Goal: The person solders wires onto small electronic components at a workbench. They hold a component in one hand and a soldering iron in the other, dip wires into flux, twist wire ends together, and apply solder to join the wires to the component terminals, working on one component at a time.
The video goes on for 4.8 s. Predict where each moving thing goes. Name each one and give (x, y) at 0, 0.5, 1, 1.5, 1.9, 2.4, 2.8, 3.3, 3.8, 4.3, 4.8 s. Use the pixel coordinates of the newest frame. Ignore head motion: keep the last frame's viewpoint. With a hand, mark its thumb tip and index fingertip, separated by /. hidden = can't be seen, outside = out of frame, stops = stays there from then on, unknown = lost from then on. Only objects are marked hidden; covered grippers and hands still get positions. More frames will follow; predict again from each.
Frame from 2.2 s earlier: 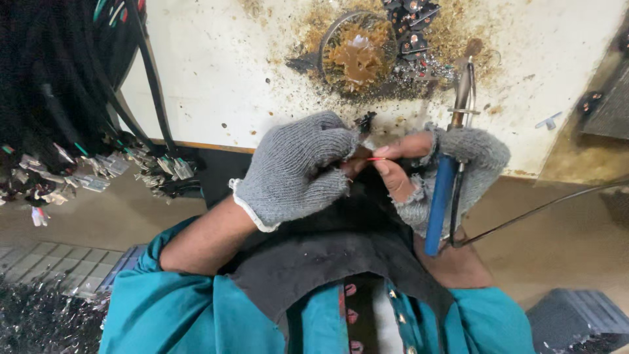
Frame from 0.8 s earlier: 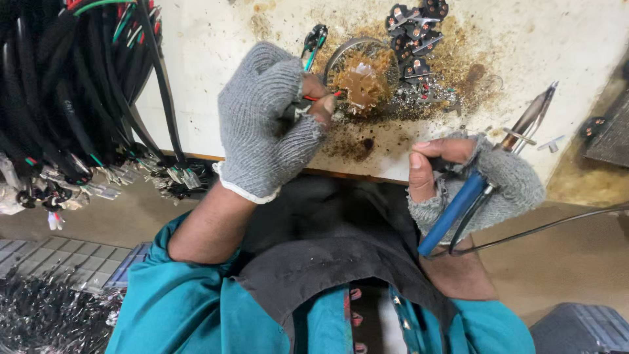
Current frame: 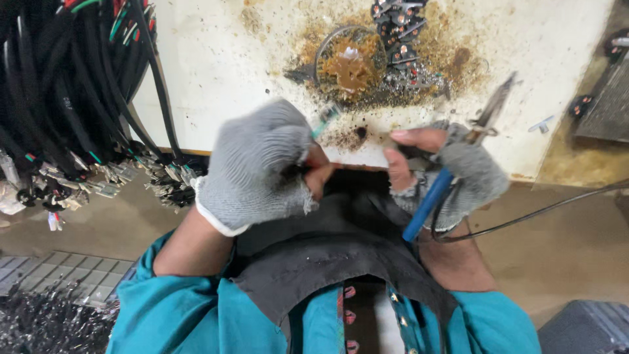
blue-handled soldering iron: (454, 165) (411, 200) (413, 159) (398, 158) (396, 162) (394, 201) (384, 193) (382, 200) (390, 206) stops
black cable with colored wires and connector: (314, 138) (362, 181) (352, 136) (351, 137) (350, 138) (344, 130) (340, 120) (338, 128) (340, 133) stops
left hand: (325, 163)/(306, 161) (357, 212)/(353, 191) (347, 151)/(334, 144) (346, 151)/(334, 140) (350, 144)/(338, 142) (342, 140)/(330, 134) (333, 142)/(327, 121) (330, 151)/(326, 126) (331, 151)/(325, 134) (334, 150)/(328, 133) (332, 156)/(330, 131)
right hand: (391, 134)/(402, 129) (371, 179)/(371, 177) (369, 151)/(385, 148) (374, 153)/(369, 141) (364, 157)/(360, 136) (365, 200)/(374, 190) (365, 191)/(363, 180) (360, 198)/(360, 184) (366, 191)/(373, 178) (361, 196)/(370, 194) (369, 198)/(379, 186)

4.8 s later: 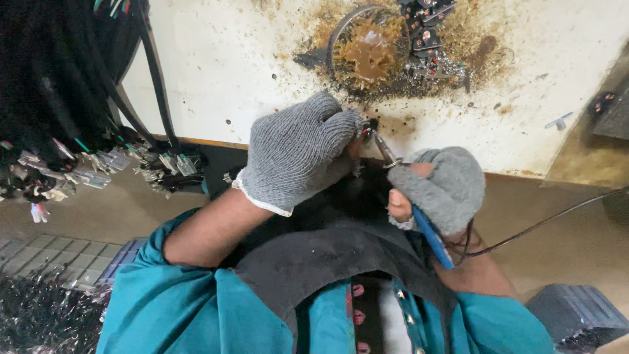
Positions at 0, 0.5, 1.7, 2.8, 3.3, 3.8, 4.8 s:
blue-handled soldering iron: (414, 205) (491, 167) (421, 212) (425, 213) (520, 123) (455, 179) (432, 165)
black cable with colored wires and connector: (365, 129) (363, 137) (362, 137) stops
small round black connector: hidden hidden hidden hidden hidden (400, 131) (385, 135)
left hand: (353, 151)/(353, 125) (352, 152)/(345, 137) (350, 160)/(351, 131) (352, 159)/(350, 136) stops
right hand: (391, 197)/(401, 184) (458, 193)/(473, 152) (391, 197)/(401, 178) (396, 200)/(402, 181) (444, 93)/(503, 71) (406, 131)/(409, 129) (388, 139)/(400, 134)

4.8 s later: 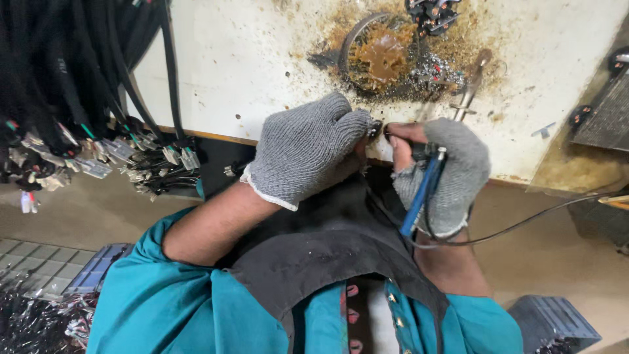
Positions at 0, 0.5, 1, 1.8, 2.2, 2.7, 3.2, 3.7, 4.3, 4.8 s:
blue-handled soldering iron: (439, 152) (422, 198) (430, 208) (462, 152) (429, 168) (452, 136) (421, 176) (438, 188) (417, 179) (471, 218)
black cable with colored wires and connector: (371, 131) (372, 128) (388, 130) (386, 130) (371, 131) (366, 128) (365, 135) (369, 135) (303, 156) hidden
small round black connector: (389, 131) (410, 123) (410, 123) hidden hidden (404, 105) (398, 118) (399, 110) stops
left hand: (360, 148)/(362, 127) (360, 152)/(362, 123) (379, 142)/(370, 134) (379, 141)/(372, 128) (365, 140)/(359, 128) (359, 139)/(352, 125) (356, 152)/(351, 136) (360, 149)/(354, 133) (272, 183)/(268, 161) (373, 96)/(336, 51)
right hand: (398, 129)/(411, 123) (397, 184)/(412, 170) (401, 189)/(407, 176) (418, 131)/(428, 132) (409, 144)/(400, 133) (424, 115)/(419, 113) (402, 152)/(402, 163) (391, 157)/(392, 136) (388, 156)/(383, 139) (435, 181)/(431, 159)

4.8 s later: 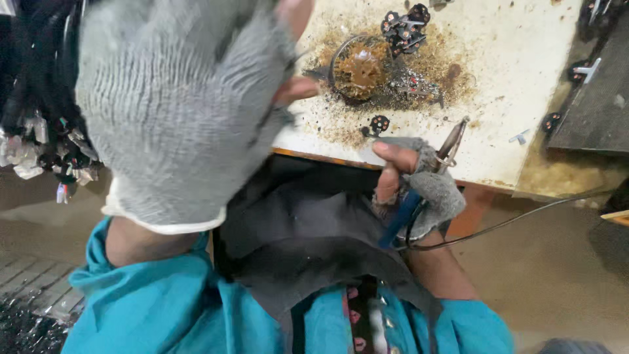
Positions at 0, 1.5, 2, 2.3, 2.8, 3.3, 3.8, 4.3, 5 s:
blue-handled soldering iron: (418, 192) (426, 170) (414, 211) (418, 151) (414, 158) (433, 120) (411, 128) (415, 163) (394, 180)
black cable with colored wires: hidden (350, 152) (333, 153) (328, 139) (335, 150) (307, 67) (316, 77) (357, 124) (358, 115)
small round black connector: (379, 124) (379, 124) (379, 124) (379, 124) (379, 124) (379, 124) (370, 125) (362, 117) (362, 117)
left hand: (293, 66)/(266, 37) (335, 162)/(339, 148) (338, 162)/(341, 147) (336, 148)/(329, 143) (335, 159)/(321, 145) (325, 69)/(312, 66) (333, 78)/(322, 57) (345, 138)/(350, 120) (350, 129)/(346, 110)
right hand: (387, 162)/(384, 144) (358, 173)/(363, 163) (362, 175)/(371, 170) (354, 167)/(365, 153) (356, 156)/(367, 151) (385, 107)/(392, 102) (366, 119)/(380, 104) (388, 170)/(408, 139) (374, 163)/(382, 157)

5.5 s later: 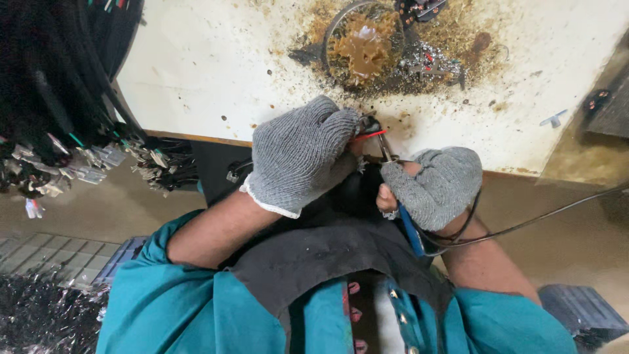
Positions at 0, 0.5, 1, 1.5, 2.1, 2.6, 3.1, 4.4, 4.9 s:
blue-handled soldering iron: (402, 197) (399, 197) (397, 194) (456, 179) (449, 136) (457, 141) (467, 174) (449, 164) (445, 167)
black cable with colored wires: (363, 136) (364, 134) (362, 134) (363, 138) (367, 134) (364, 139) (366, 129) (370, 141) (367, 156)
left hand: (353, 155)/(354, 124) (356, 150)/(351, 127) (354, 152)/(353, 121) (354, 153)/(351, 129) (362, 143)/(353, 127) (363, 155)/(359, 132) (354, 134)/(358, 126) (361, 149)/(358, 137) (358, 167)/(353, 152)
right hand: (378, 176)/(390, 183) (382, 188)/(387, 185) (380, 183)/(385, 187) (426, 168)/(441, 156) (384, 137)/(405, 107) (388, 134)/(449, 113) (384, 165)/(397, 141) (380, 149)/(383, 143) (379, 160)/(385, 156)

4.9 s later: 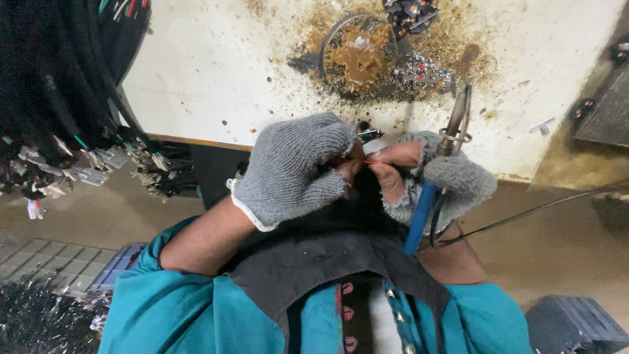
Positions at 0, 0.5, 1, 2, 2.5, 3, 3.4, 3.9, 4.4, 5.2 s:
blue-handled soldering iron: (437, 172) (469, 152) (468, 145) (388, 167) (399, 152) (400, 165) (396, 203) (377, 194) (378, 198) (378, 199)
black cable with colored wires: (362, 160) (290, 80) (291, 51) (342, 147) (342, 127) (342, 134) (342, 130) (338, 124) stops
small round black connector: (368, 133) (295, 31) outside (351, 143) (349, 125) (350, 135) (352, 128) (347, 120) stops
left hand: (353, 171)/(347, 157) (308, 84)/(287, 87) (317, 52)/(297, 55) (331, 164)/(329, 149) (335, 144)/(330, 134) (338, 150)/(330, 140) (330, 152)/(331, 129) (326, 154)/(329, 118) (328, 156)/(328, 125) (328, 154)/(330, 129)
right hand: (374, 165)/(380, 162) (410, 143)/(418, 141) (405, 113)/(412, 121) (358, 146)/(357, 135) (357, 137)/(366, 122) (353, 161)/(367, 132) (362, 200)/(379, 178) (362, 185)/(369, 185) (363, 181)/(369, 187) (358, 195)/(359, 184)

